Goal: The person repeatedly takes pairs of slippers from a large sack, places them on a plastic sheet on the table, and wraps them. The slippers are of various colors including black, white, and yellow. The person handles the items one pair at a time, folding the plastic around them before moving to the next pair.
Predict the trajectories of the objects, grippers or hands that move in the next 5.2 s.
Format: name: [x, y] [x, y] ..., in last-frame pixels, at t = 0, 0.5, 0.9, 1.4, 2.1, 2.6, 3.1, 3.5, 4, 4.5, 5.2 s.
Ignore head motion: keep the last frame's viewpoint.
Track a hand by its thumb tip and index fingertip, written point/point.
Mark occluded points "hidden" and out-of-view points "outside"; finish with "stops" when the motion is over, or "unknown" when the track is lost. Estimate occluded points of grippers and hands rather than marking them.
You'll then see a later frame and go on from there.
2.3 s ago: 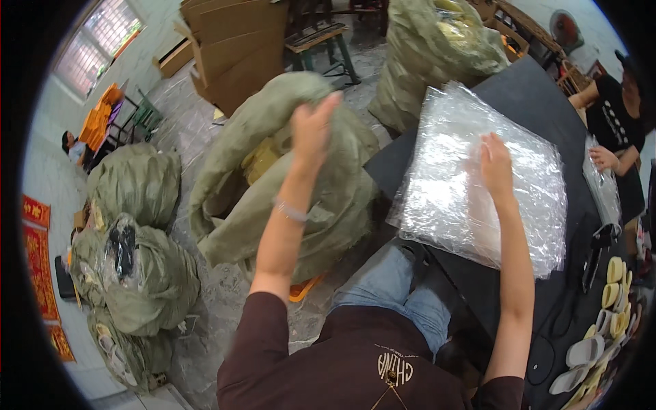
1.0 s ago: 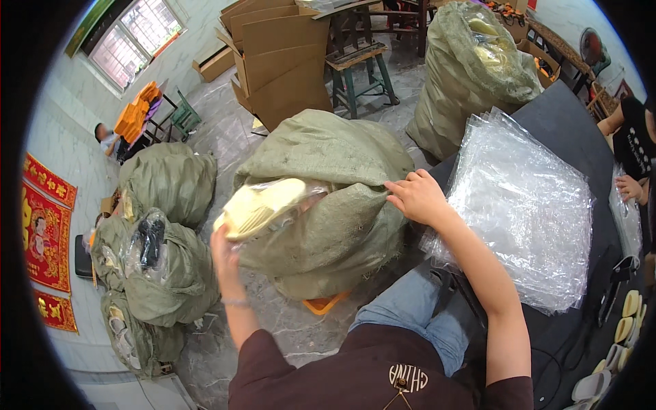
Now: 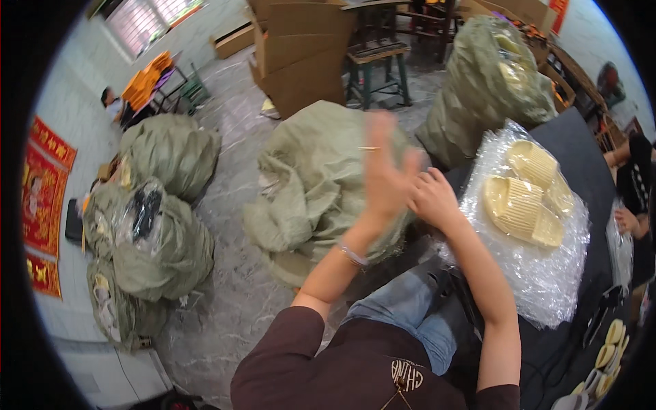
large green woven sack: [323, 190] [309, 192] [302, 211] [347, 167] [269, 194] [245, 210] [303, 222] [338, 222] [331, 202] [327, 217] [285, 213]
left hand: [408, 157]/[380, 125] [321, 199]/[318, 192] [443, 301]/[447, 287] [342, 259]/[308, 239] [110, 117]/[125, 99] [126, 248]/[121, 236] [232, 187]/[203, 170] [328, 182]/[323, 154] [242, 140]/[257, 134] [250, 195]/[217, 174] [157, 234]/[155, 216]
right hand: [408, 201]/[409, 183] [341, 204]/[334, 183] [340, 202]/[336, 189] [476, 16]/[456, 3] [363, 178]/[335, 145] [345, 111]/[343, 94] [389, 130]/[382, 140] [456, 80]/[440, 79] [347, 154]/[336, 127] [360, 118]/[353, 121] [376, 65]/[358, 64]

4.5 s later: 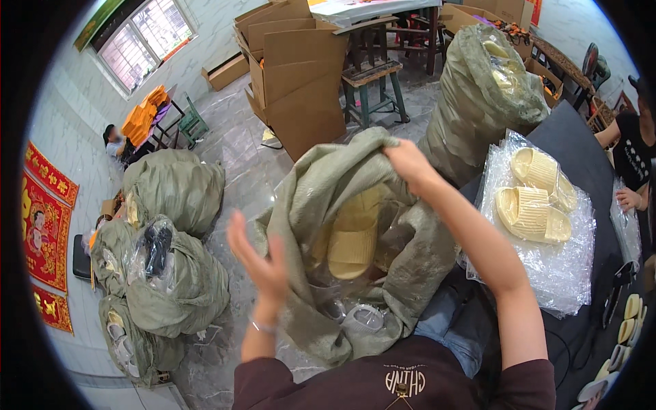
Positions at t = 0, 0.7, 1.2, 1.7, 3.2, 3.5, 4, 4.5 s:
large green woven sack: [354, 246] [320, 249] [273, 211] [356, 245] [344, 247] [342, 240] [345, 252] [342, 233]
left hand: [278, 233]/[242, 215] [181, 276]/[176, 259] [80, 188]/[88, 171] [279, 188]/[294, 182] [267, 278]/[265, 267] [268, 275]/[262, 266] [294, 327]/[291, 325] [310, 282]/[306, 270]
right hand: [376, 148]/[369, 151] [393, 99]/[377, 99] [459, 78]/[432, 59] [405, 175]/[401, 143] [365, 205]/[354, 188] [349, 329]/[342, 316] [380, 349]/[377, 344] [385, 297]/[380, 285]

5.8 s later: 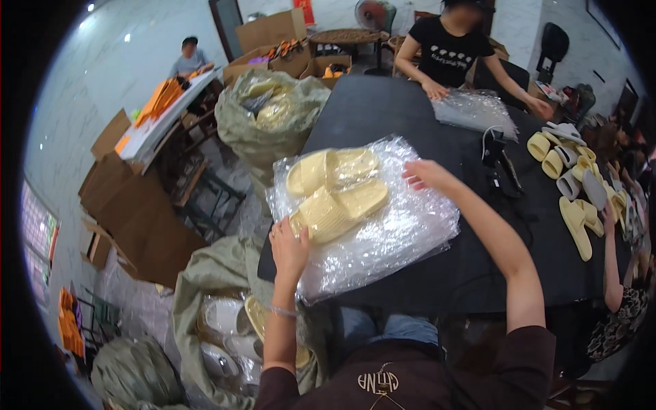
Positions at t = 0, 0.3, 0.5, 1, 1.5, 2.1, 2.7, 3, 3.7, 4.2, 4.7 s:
pair of yellow slippers: [336, 193] [334, 192] [336, 192] [339, 195] [343, 207] [375, 210] [396, 113] [313, 234] [399, 199] [518, 172] [570, 243]
clear plastic bag: [338, 193] [338, 191] [340, 190] [343, 191] [353, 204] [366, 211] [356, 224] hidden hidden hidden hidden
left hand: [302, 229]/[285, 216] [308, 234]/[296, 216] [313, 238]/[298, 221] [321, 239]/[296, 220] [260, 238]/[262, 225] [315, 223]/[298, 206] [310, 226]/[296, 209] [314, 242]/[304, 224] [310, 227]/[296, 212] stops
right hand: [406, 161]/[404, 171] [384, 160]/[383, 170] [403, 152]/[388, 154] [352, 191]/[343, 177] [350, 201]/[343, 194] [380, 207]/[378, 202] [404, 89]/[407, 102] [301, 223]/[315, 225] [397, 187]/[406, 193] [512, 167]/[522, 179] [562, 195]/[565, 193]

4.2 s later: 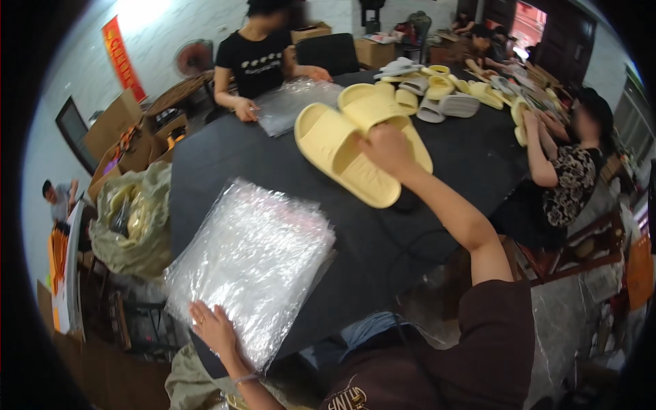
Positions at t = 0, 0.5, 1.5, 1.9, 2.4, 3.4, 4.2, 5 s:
pair of yellow slippers: [364, 141] [466, 162] stops
pair of yellow slippers: [249, 409] [249, 409] [249, 409] [274, 402] outside [246, 281] [261, 288] [261, 287]
clear plastic bag: [249, 409] [249, 409] [249, 409] [274, 402] outside [247, 273] [260, 286] [261, 279]
left hand: [216, 309]/[197, 303] [217, 307]/[198, 301] [234, 395]/[224, 395] outside unknown
right hand: [355, 140]/[373, 143] [431, 126]/[433, 123] [216, 278]/[209, 273] [216, 281]/[210, 276] [218, 283]/[211, 276] [261, 299]/[255, 294] [284, 229]/[281, 226] [263, 189]/[264, 198]

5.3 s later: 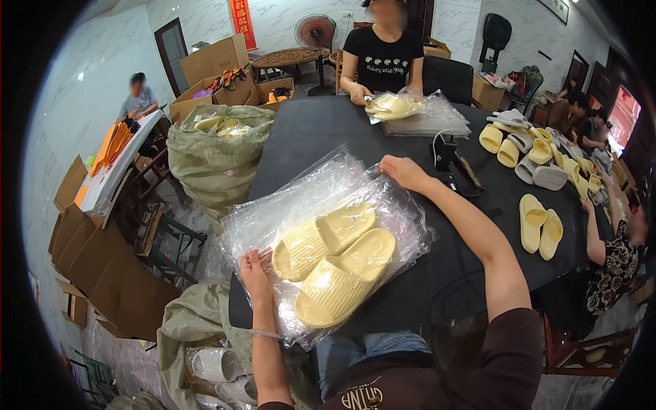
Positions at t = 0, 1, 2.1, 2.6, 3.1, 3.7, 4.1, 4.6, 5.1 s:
pair of yellow slippers: [334, 262] [331, 262] [312, 237] [320, 254] [397, 196] [244, 242] [240, 345] [313, 249] [372, 205]
clear plastic bag: [340, 251] [343, 254] [326, 241] [322, 253] [320, 245] hidden hidden hidden hidden
left hand: [248, 254]/[253, 252] [250, 253]/[250, 251] [234, 256]/[247, 245] [269, 253]/[260, 237] [296, 256]/[268, 237] [294, 267]/[270, 242] [298, 258]/[272, 236] [295, 261]/[275, 242] unknown
right hand: [379, 166]/[382, 169] [425, 198]/[426, 203] [322, 235]/[317, 231] [318, 250]/[313, 246] [402, 192]/[403, 186] [273, 129]/[288, 131] [222, 323]/[228, 323] [309, 243]/[314, 239] [364, 195]/[372, 193]

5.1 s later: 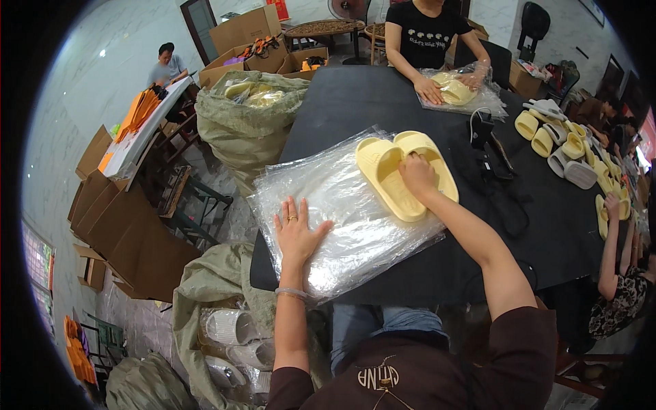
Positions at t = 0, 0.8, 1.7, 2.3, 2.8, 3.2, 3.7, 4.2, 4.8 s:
pair of yellow slippers: [407, 174] [560, 203] [549, 206] stops
bagged pair of white slippers: [238, 337] [238, 337] [238, 337] [238, 337] [238, 337] [238, 337] [252, 335] [150, 299] [346, 203]
right hand: [400, 164]/[407, 162] [556, 162]/[563, 170] [343, 273]/[321, 266] [333, 199]/[327, 181] [340, 192]/[333, 180] [339, 191]/[333, 182] [337, 196]/[331, 185] [336, 198]/[331, 185] [344, 199]/[336, 188]

